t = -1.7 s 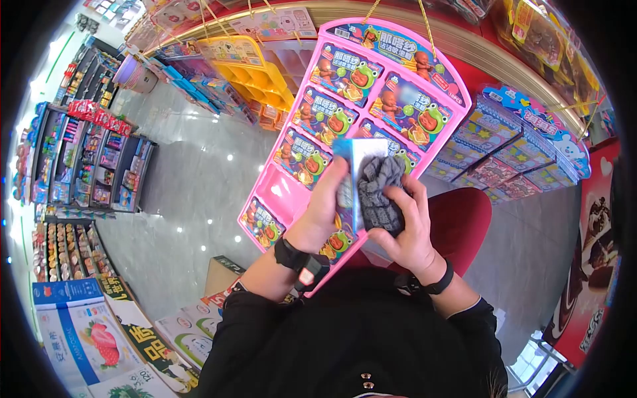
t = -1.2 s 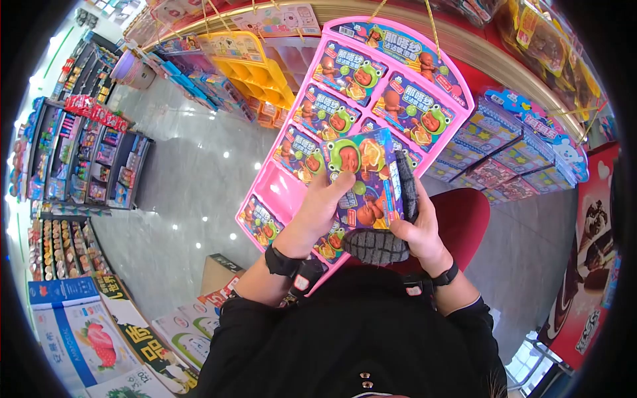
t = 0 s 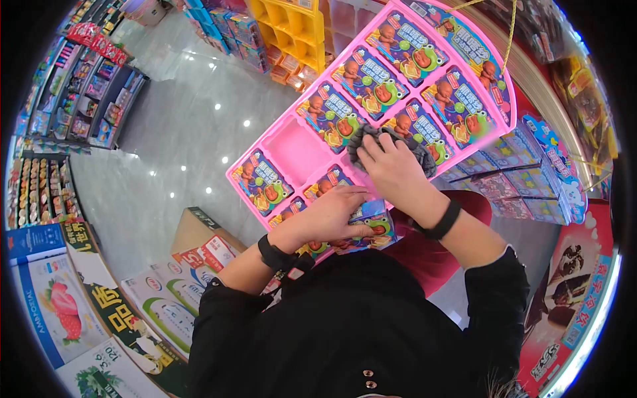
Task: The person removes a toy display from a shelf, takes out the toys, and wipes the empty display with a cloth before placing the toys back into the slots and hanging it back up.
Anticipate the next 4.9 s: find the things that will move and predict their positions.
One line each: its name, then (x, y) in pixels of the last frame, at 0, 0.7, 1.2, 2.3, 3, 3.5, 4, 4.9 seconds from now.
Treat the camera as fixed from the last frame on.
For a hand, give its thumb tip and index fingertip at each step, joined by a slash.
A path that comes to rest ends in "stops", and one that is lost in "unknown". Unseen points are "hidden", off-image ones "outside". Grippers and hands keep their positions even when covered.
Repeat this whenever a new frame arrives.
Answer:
blue toy box with frog picture: (366, 224) (352, 219) (291, 169) (294, 156) (293, 159) (297, 162) (300, 159) (301, 158)
gray checked cloth: (388, 149) (385, 180) (370, 176) (373, 162) (378, 159) (384, 204) (399, 207) (389, 218)
left hand: (367, 232)/(369, 196) (344, 233)/(344, 199) (289, 164)/(275, 144) (299, 126)/(294, 124) (294, 131)/(293, 125) (294, 136)/(292, 130) (298, 133)/(296, 128) (301, 133)/(298, 131)
right hand: (372, 171)/(362, 153) (383, 190)/(378, 169) (381, 189)/(364, 173) (373, 180)/(361, 158) (381, 178)/(376, 158) (370, 163)/(377, 148) (396, 194)/(406, 184) (383, 207)/(379, 194)

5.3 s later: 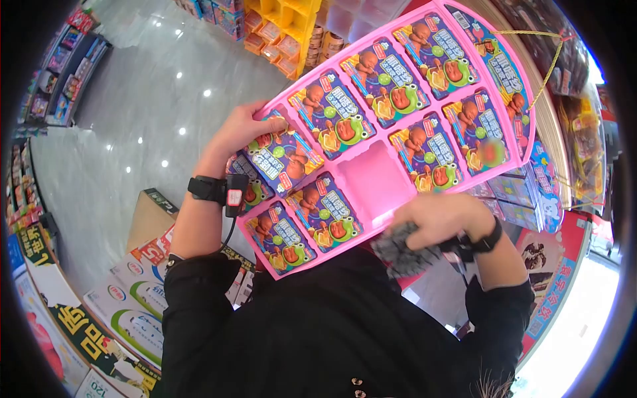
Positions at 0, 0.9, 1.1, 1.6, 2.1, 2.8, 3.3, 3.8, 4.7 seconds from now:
blue toy box with frog picture: (283, 155) (283, 157) (281, 159) (279, 160) (285, 167) (334, 193) (390, 202) (384, 194) (392, 187)
gray checked cloth: (404, 250) (382, 234) (392, 247) (408, 251) (405, 252) (395, 245) (400, 241) (407, 237) (411, 239)
left hand: (286, 123)/(280, 117) (283, 124)/(275, 118) (282, 127)/(276, 117) (278, 122)/(257, 117) (280, 141)/(259, 130) (331, 230)/(324, 149) (381, 241)/(393, 163) (378, 232)/(388, 156) (407, 227)/(420, 179)
right hand: (412, 244)/(394, 233) (385, 216)/(380, 211) (400, 247)/(386, 228) (404, 232)/(403, 198) (398, 234)/(403, 208) (397, 215)/(397, 198) (401, 219)/(397, 202) (404, 221)/(399, 201) (417, 207)/(406, 190)

